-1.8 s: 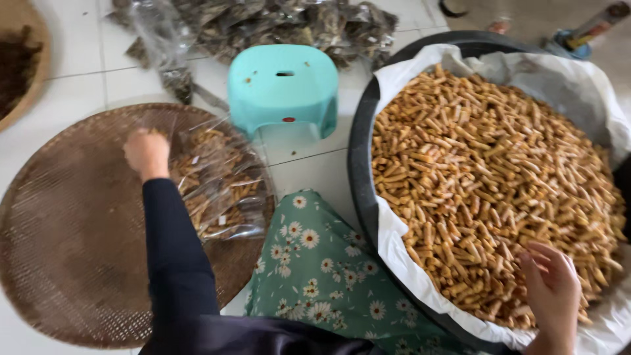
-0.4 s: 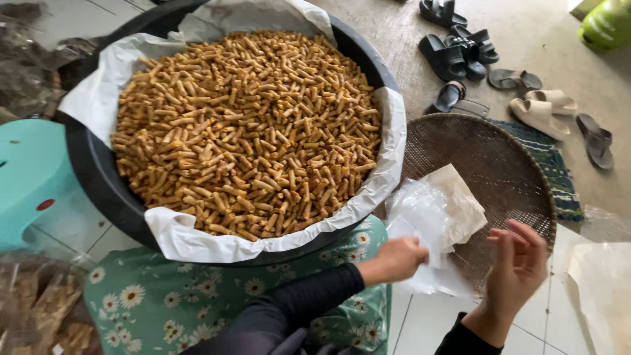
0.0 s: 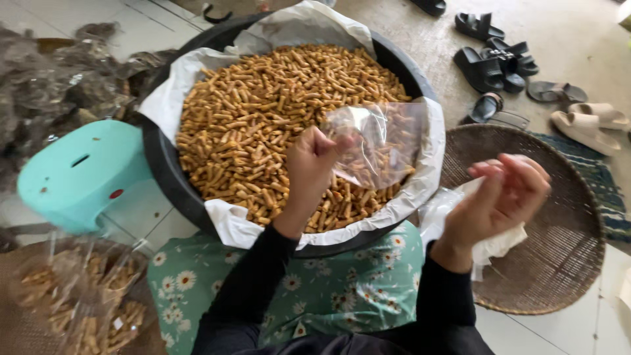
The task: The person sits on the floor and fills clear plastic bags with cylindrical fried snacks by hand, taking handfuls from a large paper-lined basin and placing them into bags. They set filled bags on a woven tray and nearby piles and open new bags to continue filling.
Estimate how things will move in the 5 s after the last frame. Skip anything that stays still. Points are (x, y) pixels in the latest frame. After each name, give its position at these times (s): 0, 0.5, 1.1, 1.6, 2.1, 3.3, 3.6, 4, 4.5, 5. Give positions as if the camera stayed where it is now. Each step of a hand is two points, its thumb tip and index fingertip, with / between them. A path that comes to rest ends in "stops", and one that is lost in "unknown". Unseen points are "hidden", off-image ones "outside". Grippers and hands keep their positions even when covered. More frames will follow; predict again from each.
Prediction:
clear plastic snack bag: (380, 145) (251, 73) (359, 72) (262, 105) (295, 92) (294, 89) (295, 90) (296, 93) (300, 94) (295, 90)
handful of fried snack sticks: hidden hidden hidden hidden hidden hidden hidden (341, 171) (318, 39) (295, 97)
left hand: (349, 137)/(329, 152) (282, 71)/(273, 69) (344, 124)/(327, 82) (234, 81)/(228, 69) (246, 89)/(281, 77) (250, 103)/(277, 93) (249, 104)/(277, 95) (252, 104)/(278, 93) (256, 106)/(287, 94) (253, 110)/(279, 95)
right hand: (498, 166)/(508, 166) (303, 100)/(293, 89) (342, 91)/(361, 54) (310, 163)/(299, 143) (323, 198)/(306, 173) (340, 125)/(342, 95) (331, 208)/(321, 169) (342, 180)/(338, 174) (310, 56)/(309, 49) (317, 50)/(309, 37)

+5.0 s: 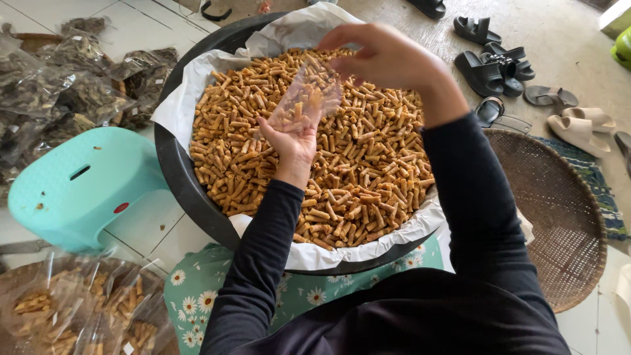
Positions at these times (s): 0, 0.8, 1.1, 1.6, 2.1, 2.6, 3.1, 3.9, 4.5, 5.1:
clear plastic snack bag: (304, 97) (295, 109) (296, 105) (296, 86) (290, 88) (294, 88) (125, 139) outside (156, 305) (156, 305)
round flat woven tray: (77, 316) (77, 316) (77, 316) (77, 316) (77, 316) (77, 316) (77, 316) (77, 316) outside (130, 311)
handful of fried snack sticks: hidden hidden (348, 150) (319, 62) hidden hidden hidden hidden hidden hidden
left hand: (260, 119)/(286, 102) (254, 97)/(263, 92) (250, 107)/(265, 100) (264, 108)/(273, 95) (250, 102)/(256, 91) (257, 100)/(266, 92) (104, 166)/(115, 148) (171, 314)/(171, 304) outside (380, 271)/(363, 275)
right hand: (339, 60)/(328, 45) (318, 202)/(302, 185) (349, 164)/(346, 159) (317, 76)/(309, 49) (324, 147)/(316, 122) (349, 67)/(348, 55) (359, 97)/(357, 83) (421, 144)/(420, 140) (466, 165)/(466, 159) (542, 220)/(542, 216)

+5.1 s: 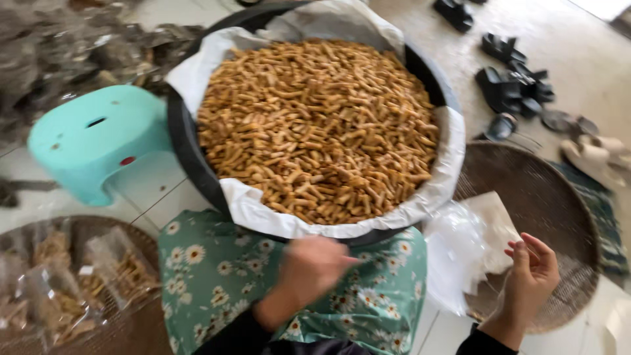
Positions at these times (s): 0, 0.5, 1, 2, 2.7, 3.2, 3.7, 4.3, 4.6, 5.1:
clear plastic snack bag: hidden hidden (451, 274) (284, 53) (366, 55) (304, 78) (286, 90) (309, 88) stops
handful of fried snack sticks: hidden hidden hidden hidden hidden hidden hidden hidden (347, 163) (342, 40)
left hand: (345, 267)/(327, 268) (436, 302)/(436, 298) (443, 310)/(440, 308) (335, 60)/(316, 48) (355, 120)/(343, 71) (296, 78)/(320, 71) (238, 73)/(257, 75) (261, 83)/(302, 77) stops
right hand: (521, 242)/(522, 239) (557, 291)/(563, 284) (540, 272)/(544, 265) (343, 91)/(335, 62) (357, 86)/(374, 52) (306, 128)/(306, 88) (346, 226)/(315, 188) (347, 201)/(326, 177) (348, 177)/(339, 166) (336, 68)/(321, 56)

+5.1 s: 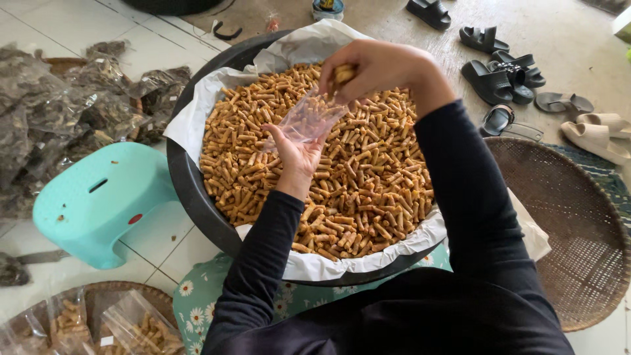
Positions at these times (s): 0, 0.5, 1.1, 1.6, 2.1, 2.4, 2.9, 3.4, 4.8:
clear plastic snack bag: (309, 118) (305, 104) (297, 104) (299, 105) (295, 104) (300, 104) (301, 107) (297, 124) (250, 119)
handful of fried snack sticks: (341, 76) (301, 117) hidden hidden hidden hidden hidden hidden hidden
handful of fried snack sticks: hidden hidden hidden hidden (341, 152) (365, 55) (328, 73) hidden hidden
left hand: (261, 125)/(300, 110) (257, 127)/(290, 110) (249, 127)/(284, 109) (249, 126)/(284, 107) (248, 126)/(283, 107) (253, 127)/(287, 110) (253, 133)/(294, 113) (252, 121)/(281, 101) (227, 122)/(241, 116)
right hand: (338, 103)/(322, 93) (338, 49)/(330, 41) (319, 182)/(305, 143) (327, 173)/(309, 146) (342, 161)/(332, 150) (354, 52)/(355, 41) (317, 81)/(311, 71) (370, 54)/(363, 50) (357, 114)/(354, 100)

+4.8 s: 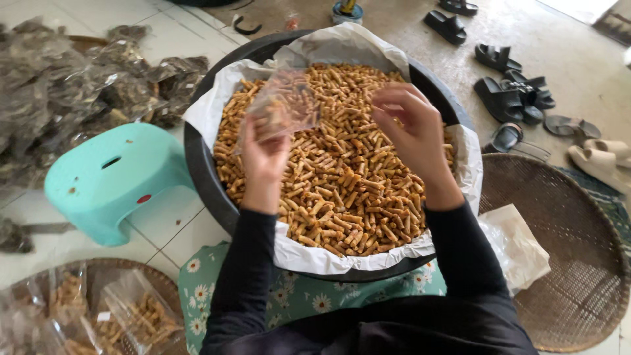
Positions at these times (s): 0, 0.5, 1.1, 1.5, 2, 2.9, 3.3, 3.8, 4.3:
clear plastic snack bag: (143, 312) (143, 312) (116, 320) (100, 322) stops
clear plastic snack bag: (281, 106) outside outside stops
left hand: (245, 113)/(259, 108) outside (123, 283)/(128, 273) (80, 284)/(91, 268) (97, 279)/(111, 256) (113, 269)/(116, 259) (109, 256)/(116, 254) (118, 292)/(122, 259) (128, 300)/(131, 260)
right hand: (376, 115)/(375, 101) (423, 172)/(422, 165) (467, 209)/(464, 205) (507, 218)/(508, 213) (455, 195)/(457, 193) (256, 234)/(252, 224) (259, 237)/(255, 227) (254, 241)/(250, 230) (254, 242)/(251, 230)

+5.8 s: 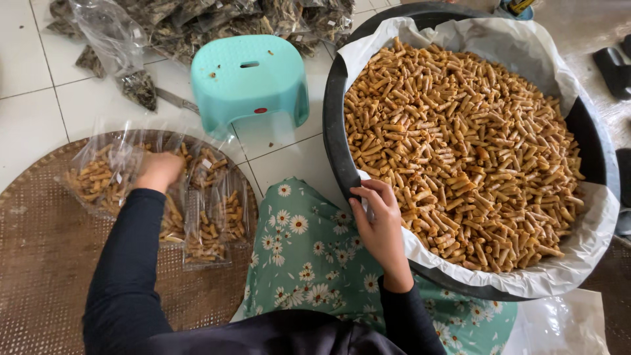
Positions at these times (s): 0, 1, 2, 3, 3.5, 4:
clear plastic snack bag: (205, 234) (186, 201) (166, 184) hidden hidden hidden
clear plastic snack bag: hidden hidden hidden (500, 332) (525, 339) (543, 154)
left hand: (178, 164)/(176, 168) (168, 193)/(171, 196) (215, 141)/(218, 142) outside outside (540, 167)/(525, 166)
right hand: (354, 200)/(355, 189) (354, 200)/(355, 190) (430, 229)/(430, 223) outside outside (548, 236)/(565, 213)

